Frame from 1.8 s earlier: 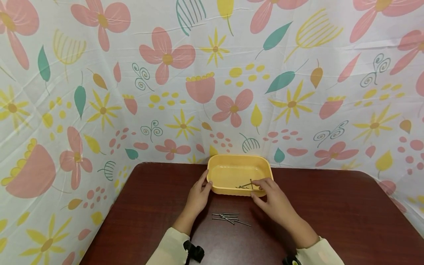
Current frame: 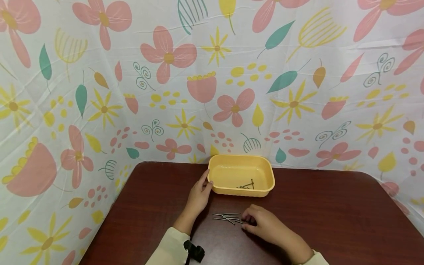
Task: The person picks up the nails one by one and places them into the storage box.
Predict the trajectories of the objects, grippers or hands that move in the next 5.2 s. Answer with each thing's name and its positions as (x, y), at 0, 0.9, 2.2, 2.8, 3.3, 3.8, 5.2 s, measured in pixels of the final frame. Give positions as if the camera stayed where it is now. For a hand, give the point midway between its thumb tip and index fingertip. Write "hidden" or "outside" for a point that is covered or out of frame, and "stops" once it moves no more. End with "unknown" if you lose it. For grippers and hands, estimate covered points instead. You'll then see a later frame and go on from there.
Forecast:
thin metal nail: (240, 223) (241, 225) (240, 224) (240, 223) (240, 221) (241, 209) (249, 175)
right hand: (249, 223) (251, 225) (250, 223) (250, 222) (250, 220) (250, 211) (260, 179)

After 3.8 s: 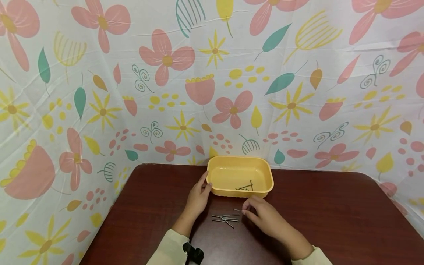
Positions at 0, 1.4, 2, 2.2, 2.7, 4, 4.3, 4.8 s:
thin metal nail: (240, 211) (247, 177) (250, 173) (245, 186) stops
right hand: (249, 212) (258, 180) (261, 174) (261, 168) (261, 168) (260, 175) (263, 175) (269, 174)

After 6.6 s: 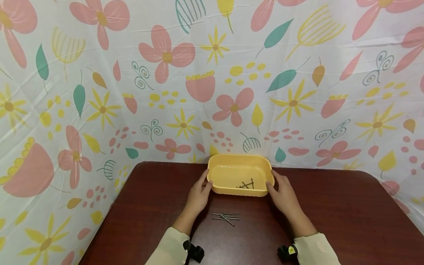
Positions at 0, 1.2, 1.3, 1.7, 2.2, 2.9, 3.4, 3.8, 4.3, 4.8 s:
left hand: (217, 174) (214, 172) (213, 171) (214, 170) (218, 172) (231, 200) (235, 212) (233, 215) stops

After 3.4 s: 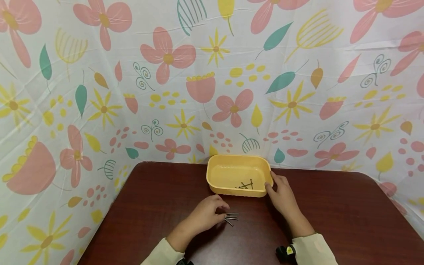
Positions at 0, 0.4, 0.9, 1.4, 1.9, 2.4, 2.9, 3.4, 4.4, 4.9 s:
thin metal nail: (228, 222) (228, 222) (228, 221) (227, 220) (228, 219) (228, 217) (229, 214) (227, 208) (220, 181) (218, 175)
left hand: (234, 212) (232, 215) (231, 216) (230, 216) (230, 217) (229, 216) (229, 215) (229, 209) (222, 184) (220, 178)

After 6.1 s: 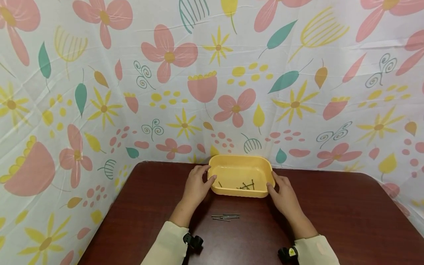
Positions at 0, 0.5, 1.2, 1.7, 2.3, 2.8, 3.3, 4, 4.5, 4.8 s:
left hand: (220, 172) (221, 172) (221, 177) (227, 193) (232, 213) (230, 217) (229, 218) (228, 218) (229, 215) (229, 213)

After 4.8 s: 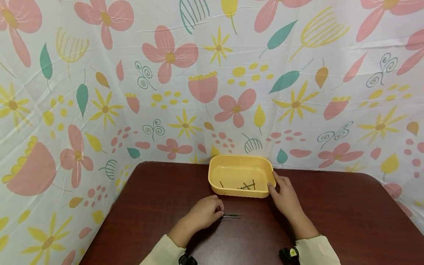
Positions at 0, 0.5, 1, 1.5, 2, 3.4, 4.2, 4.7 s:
thin metal nail: (231, 213) (230, 205) (227, 195) (226, 181) (223, 175) (229, 183) stops
left hand: (229, 213) (229, 207) (228, 197) (226, 185) (224, 180) (224, 174) (225, 176) (226, 181)

